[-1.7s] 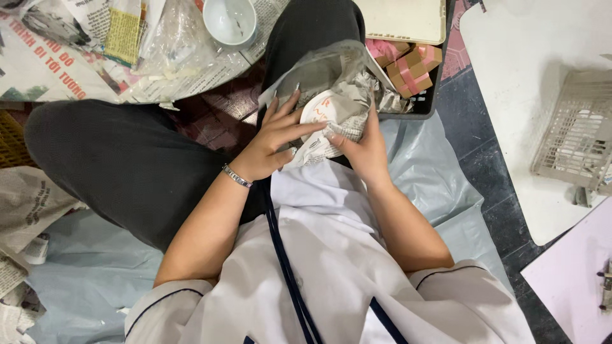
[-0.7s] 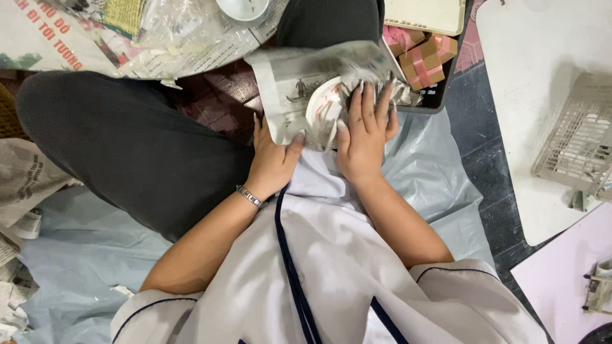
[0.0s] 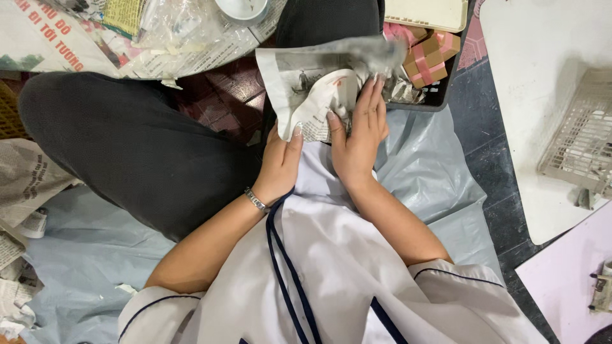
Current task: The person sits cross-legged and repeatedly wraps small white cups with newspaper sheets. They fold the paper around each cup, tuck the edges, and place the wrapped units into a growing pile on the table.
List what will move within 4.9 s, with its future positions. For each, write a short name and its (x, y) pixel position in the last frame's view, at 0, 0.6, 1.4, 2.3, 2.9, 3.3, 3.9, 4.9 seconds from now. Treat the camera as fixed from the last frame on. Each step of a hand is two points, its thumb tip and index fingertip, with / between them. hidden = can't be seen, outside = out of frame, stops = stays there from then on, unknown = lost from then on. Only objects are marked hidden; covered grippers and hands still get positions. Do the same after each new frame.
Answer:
newspaper sheet with blue lettering: (316, 81) (338, 79) (352, 92) (334, 105) (341, 103) (341, 107) (346, 117) (295, 136)
left hand: (299, 132)/(308, 117) (348, 153)/(335, 101) (354, 147)/(345, 108) (346, 150)/(339, 115) (328, 158)/(295, 79) (317, 30)/(349, 22) (344, 112)/(356, 81) (257, 116)/(274, 115)
right hand: (332, 115)/(371, 84) (347, 115)/(363, 84) (373, 151)/(397, 110) (355, 131)/(348, 103) (342, 150)/(340, 120) (343, 151)/(336, 126) (340, 152)/(353, 138) (330, 128)/(320, 115)

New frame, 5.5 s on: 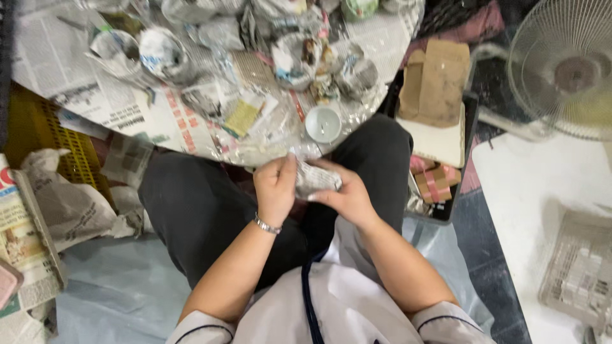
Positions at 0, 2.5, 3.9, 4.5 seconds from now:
newspaper sheet with blue lettering: (314, 179) outside stops
newspaper sheet with green and yellow panels: (246, 115) (246, 115) (254, 90) (256, 52)
left hand: (292, 153)/(294, 167) (173, 58)/(188, 59) (217, 75)/(227, 71) (193, 60)/(183, 51)
right hand: (314, 192)/(314, 160) (351, 86)/(347, 66) (255, 94)/(274, 25) (283, 53)/(278, 53)

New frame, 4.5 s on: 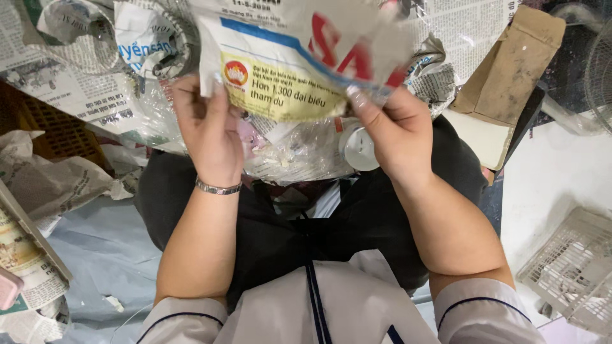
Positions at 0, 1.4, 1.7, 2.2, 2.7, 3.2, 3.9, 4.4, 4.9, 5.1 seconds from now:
newspaper sheet with green and yellow panels: (301, 59) (348, 145) (354, 183) (343, 211) (336, 203) (310, 206) (434, 203) (420, 204) (400, 227) (401, 227)
small clear stemmed glass: (223, 23) (223, 23) (223, 23) (223, 23) (223, 23) (237, 54) outside outside (435, 241) (416, 248)
left hand: (224, 93)/(207, 71) (286, 151)/(269, 92) (299, 137)/(287, 90) (317, 187)/(312, 178) (320, 177)/(311, 170) (326, 180)/(319, 171) (415, 214)/(411, 223) (419, 202)/(410, 201) (406, 207)/(398, 191) (392, 210)/(419, 213)
right hand: (355, 104)/(347, 99) (426, 62)/(410, 56) (428, 82)/(424, 73) (405, 109)/(388, 113) (238, 73)/(214, 22) (258, 71)/(249, 32) outside/(490, 329) outside/(434, 340) (445, 260)/(444, 246) (425, 258)/(441, 247)

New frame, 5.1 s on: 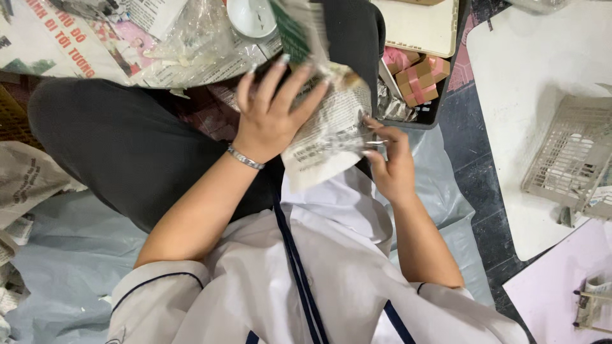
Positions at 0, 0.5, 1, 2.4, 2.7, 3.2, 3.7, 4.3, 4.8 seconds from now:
newspaper sheet with green and yellow panels: (323, 115) (312, 103) (306, 105) (341, 132) (329, 144) (340, 128) (343, 122) (333, 128) (328, 122)
small clear stemmed glass: (352, 141) (329, 137) (333, 129) hidden hidden hidden hidden hidden hidden
left hand: (308, 98)/(320, 75) (312, 150)/(312, 129) (330, 177)/(331, 132) (327, 157)/(328, 138) (314, 153)/(318, 140) (328, 169)/(337, 136) (328, 163)/(332, 130) (319, 168)/(317, 137) (312, 149)/(312, 110)
right hand: (365, 150)/(379, 132) (346, 147)/(347, 121) (366, 135)/(352, 132) (365, 135)/(378, 115) (367, 143)/(374, 125) (361, 147)/(369, 121) (362, 138)/(369, 115) (351, 146)/(353, 120) (343, 136)/(344, 109)

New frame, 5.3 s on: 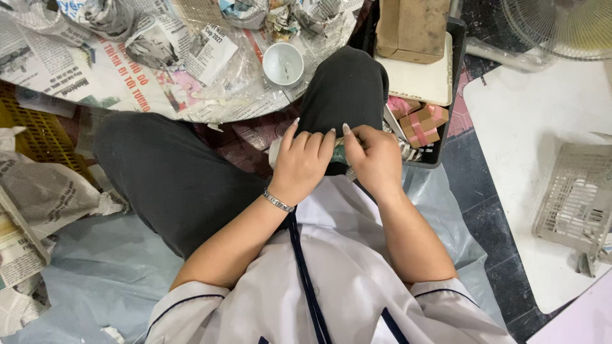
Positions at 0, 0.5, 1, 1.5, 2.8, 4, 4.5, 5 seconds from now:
newspaper sheet with green and yellow panels: (330, 151) (323, 166) (323, 173) (328, 171) (355, 166) (361, 170) (359, 168) (358, 179)
left hand: (324, 147)/(330, 133) (328, 180)/(326, 158) (336, 186)/(327, 161) (332, 183)/(328, 159) (369, 194)/(390, 171) (370, 183)/(381, 154) (375, 169)/(378, 158) (363, 166)/(360, 159)
right hand: (344, 132)/(347, 141) (329, 196)/(349, 155) (334, 174)/(343, 172) (331, 180)/(341, 172) (347, 166)/(347, 144) (339, 169)/(340, 140) (340, 158)/(337, 141) (336, 196)/(361, 139)

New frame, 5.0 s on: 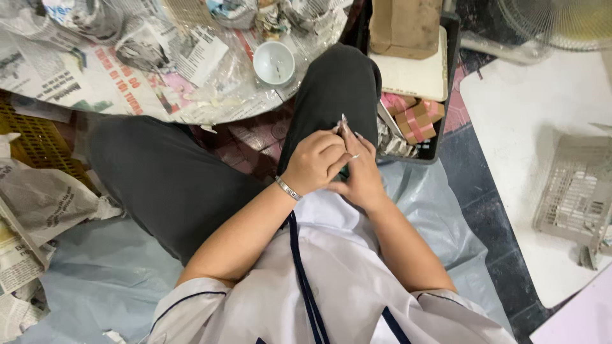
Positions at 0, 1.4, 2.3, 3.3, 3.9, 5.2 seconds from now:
newspaper sheet with green and yellow panels: (342, 167) (254, 97) (254, 98) outside outside outside
folded black-and-white newspaper piece: (202, 57) (202, 57) (202, 57) (202, 57) (202, 57) (227, 83)
left hand: (348, 155)/(345, 148) (243, 94)/(246, 73) (206, 63)/outside (65, 22)/outside (64, 24)/(86, 14) (145, 24)/(176, 19)
right hand: (325, 188)/(346, 129) (261, 122)/(259, 103) (232, 64)/(230, 65) (186, 16)/(182, 4) (176, 74)/(163, 19) (234, 84)/(213, 64)

